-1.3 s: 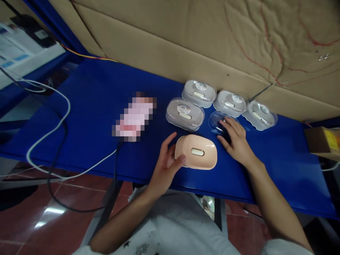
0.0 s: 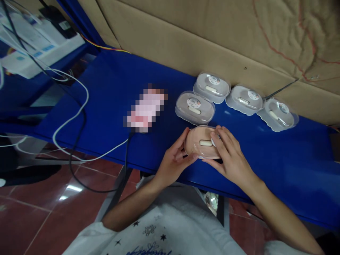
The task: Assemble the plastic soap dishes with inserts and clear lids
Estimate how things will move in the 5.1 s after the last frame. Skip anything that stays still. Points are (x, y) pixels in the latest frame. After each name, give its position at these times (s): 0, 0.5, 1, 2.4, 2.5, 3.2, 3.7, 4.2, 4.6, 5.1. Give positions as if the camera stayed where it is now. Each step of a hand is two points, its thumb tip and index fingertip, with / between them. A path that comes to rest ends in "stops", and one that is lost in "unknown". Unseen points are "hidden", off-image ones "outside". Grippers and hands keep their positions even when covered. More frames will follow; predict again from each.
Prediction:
peach soap dish shell: (205, 144) (204, 149) (204, 147) (203, 151) (204, 151) (200, 149) (200, 149) (201, 151) (200, 149) (202, 152)
clear lid with sticker: (205, 142) (205, 148) (204, 149) (205, 153) (206, 153) (203, 151) (202, 152) (202, 154) (201, 152) (202, 150)
left hand: (199, 155)/(190, 127) (200, 156)/(189, 130) (201, 167)/(191, 137) (200, 168)/(194, 142) (199, 168)/(194, 140) (181, 139)/(192, 135) (197, 165)/(192, 136) (199, 167)/(195, 138) (196, 162)/(195, 134) (184, 147)/(189, 131)
right hand: (206, 159)/(212, 134) (213, 157)/(207, 149) (210, 158)/(218, 144) (208, 163)/(217, 144) (207, 164)/(218, 142) (205, 169)/(213, 142) (206, 163)/(210, 145) (204, 166)/(210, 151) (207, 162)/(212, 149) (209, 164)/(205, 157)

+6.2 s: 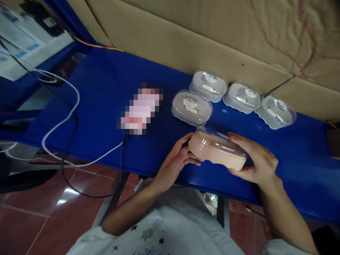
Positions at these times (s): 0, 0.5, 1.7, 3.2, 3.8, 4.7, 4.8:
peach soap dish shell: (217, 151) (229, 125) (202, 146) (184, 139) (185, 137) (179, 133) (178, 132)
cream soap dish insert: hidden hidden hidden hidden (185, 137) (179, 149) (178, 151)
clear lid with sticker: (219, 142) (231, 120) (202, 144) (183, 137) (196, 107) stops
left hand: (185, 146)/(194, 135) (189, 151)/(201, 152) (206, 176)/(214, 162) (176, 162)/(179, 148) (184, 161)/(190, 156) (176, 161)/(178, 152) (178, 160)/(182, 151)
right hand: (225, 159)/(233, 138) (233, 140)/(235, 122) (226, 159)/(215, 133) (184, 164)/(184, 131) (195, 124)/(195, 103) (184, 152)/(175, 142) (185, 149)/(178, 141)

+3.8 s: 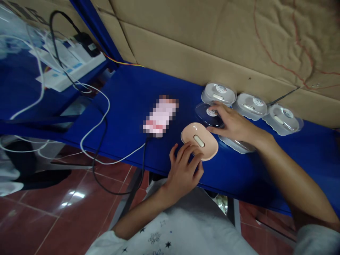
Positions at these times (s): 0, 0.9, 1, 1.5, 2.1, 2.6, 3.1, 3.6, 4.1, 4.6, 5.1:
peach soap dish shell: (199, 141) (194, 137) (195, 135) (197, 131) stops
cream soap dish insert: (199, 141) (195, 151) (194, 152) (190, 156) (185, 155) (186, 155) (185, 155) (185, 155) (185, 155) (185, 154) (188, 159)
grey soap dish shell: (238, 142) (238, 142) (238, 142) (238, 142) (238, 142) (238, 142) (238, 142) (238, 158) (241, 139) (233, 148) (241, 154)
clear lid with sticker: (239, 140) (239, 140) (239, 140) (239, 140) (240, 135) (251, 135) (241, 127) stops
left hand: (198, 162)/(204, 158) (193, 161)/(196, 153) (194, 161)/(199, 153) (205, 165)/(203, 169) (202, 164)/(202, 167) (204, 169)/(206, 171) (205, 169)/(206, 172) (204, 169)/(206, 172) (204, 169)/(206, 172) (205, 169)/(206, 172) (187, 171)/(184, 158)
right hand: (208, 129)/(208, 110) (199, 154)/(191, 145) (202, 151)/(193, 144) (202, 147)/(196, 138) (219, 143)/(214, 122) (243, 150)/(244, 119) (243, 141)/(236, 125) (237, 175)/(234, 157) (240, 155)/(238, 139) (233, 166)/(233, 145) (193, 186)/(190, 169)

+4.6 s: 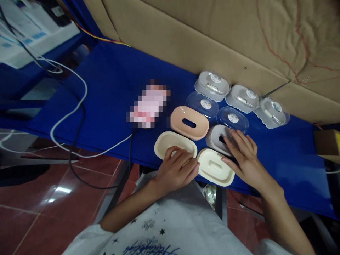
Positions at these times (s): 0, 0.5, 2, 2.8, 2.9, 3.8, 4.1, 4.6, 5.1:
peach soap dish shell: (189, 123) (189, 123) (191, 123) (171, 143) (172, 144) (173, 144) (172, 146) (170, 146) (179, 100)
cream soap dish insert: (175, 147) (179, 151) (167, 146) (172, 144) (173, 145) hidden hidden hidden hidden
clear lid with sticker: (202, 105) (202, 105) (202, 105) (202, 105) (203, 107) (177, 137) (176, 138) (173, 141) (180, 95)
grey soap dish shell: (224, 140) (229, 149) stops
left hand: (196, 162)/(197, 164) (177, 163)/(173, 150) (162, 141)/(166, 132) (167, 142)/(172, 132) (169, 142)/(171, 131) (152, 131)/(172, 128) (152, 132)/(170, 130) (148, 132)/(174, 130) (152, 133)/(168, 121)
right hand: (223, 158)/(225, 137) (184, 178)/(181, 161) (192, 140)/(191, 130) (193, 147)/(180, 135) (197, 127)/(196, 107) (173, 162)/(172, 132) (172, 164)/(170, 134) (171, 165)/(166, 139) (178, 119)/(176, 85)

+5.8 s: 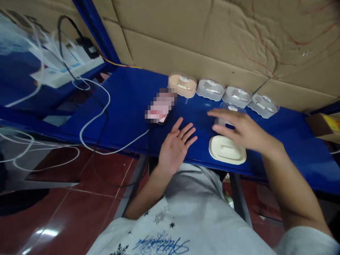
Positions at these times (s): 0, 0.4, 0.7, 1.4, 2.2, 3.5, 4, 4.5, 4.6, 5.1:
grey soap dish shell: (228, 124) (228, 124) (228, 124) (212, 117) (216, 113) (181, 130) (187, 134) stops
clear lid with sticker: (233, 110) (233, 110) (233, 110) (233, 110) (233, 110) (233, 110) (231, 114) (209, 119) (194, 124) (189, 129)
cream soap dish insert: (227, 149) (220, 149) (189, 133) (195, 159) (194, 154) hidden (186, 134) (187, 134) hidden hidden
left hand: (179, 130)/(183, 119) (179, 132)/(188, 122) (168, 125)/(185, 122) (175, 126)/(185, 119) (189, 143)/(177, 124) (166, 127)/(176, 120) (168, 125)/(178, 120) (171, 124)/(183, 120) (172, 124)/(185, 120) (173, 125)/(186, 118)
right hand: (211, 130)/(205, 116) (207, 163)/(203, 151) (201, 146)/(199, 123) (211, 133)/(207, 120) (209, 136)/(215, 120) (184, 151)/(175, 135) (223, 122)/(225, 106) (206, 134)/(206, 110) (196, 141)/(194, 115) (185, 149)/(187, 120)

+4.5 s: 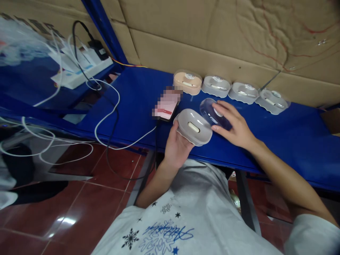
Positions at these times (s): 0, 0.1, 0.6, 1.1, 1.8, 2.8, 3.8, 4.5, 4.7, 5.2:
grey soap dish shell: (193, 127) (191, 126) (191, 126) (192, 125) (205, 122) (242, 112) (298, 111) (311, 108) stops
clear lid with sticker: (215, 114) (200, 119) (196, 123) (195, 122) (206, 119) (243, 108) (299, 107) (313, 104) stops
grey soap dish shell: (273, 102) (273, 102) (273, 102) (273, 102) (273, 102) (273, 102) (273, 102) (266, 116) (243, 130) (213, 133)
clear lid with sticker: (274, 98) (274, 98) (274, 98) (274, 98) (274, 98) (274, 98) (274, 98) (268, 113) (245, 127) (222, 113)
left hand: (177, 119)/(189, 115) (178, 119)/(191, 115) (180, 120)/(192, 113) (179, 120)/(193, 114) (185, 126)/(182, 111) (221, 148)/(221, 139) (217, 154)/(218, 147) (209, 151)/(213, 144) (210, 154)/(213, 137) (206, 149)/(209, 130)
right hand: (212, 129)/(212, 105) (202, 135)/(200, 109) (191, 143)/(193, 115) (191, 142)/(192, 115) (204, 140)/(205, 111) (234, 118)/(236, 103) (292, 115)/(297, 105) (264, 125)/(269, 114) (242, 144)/(245, 127) (222, 120)/(221, 110)

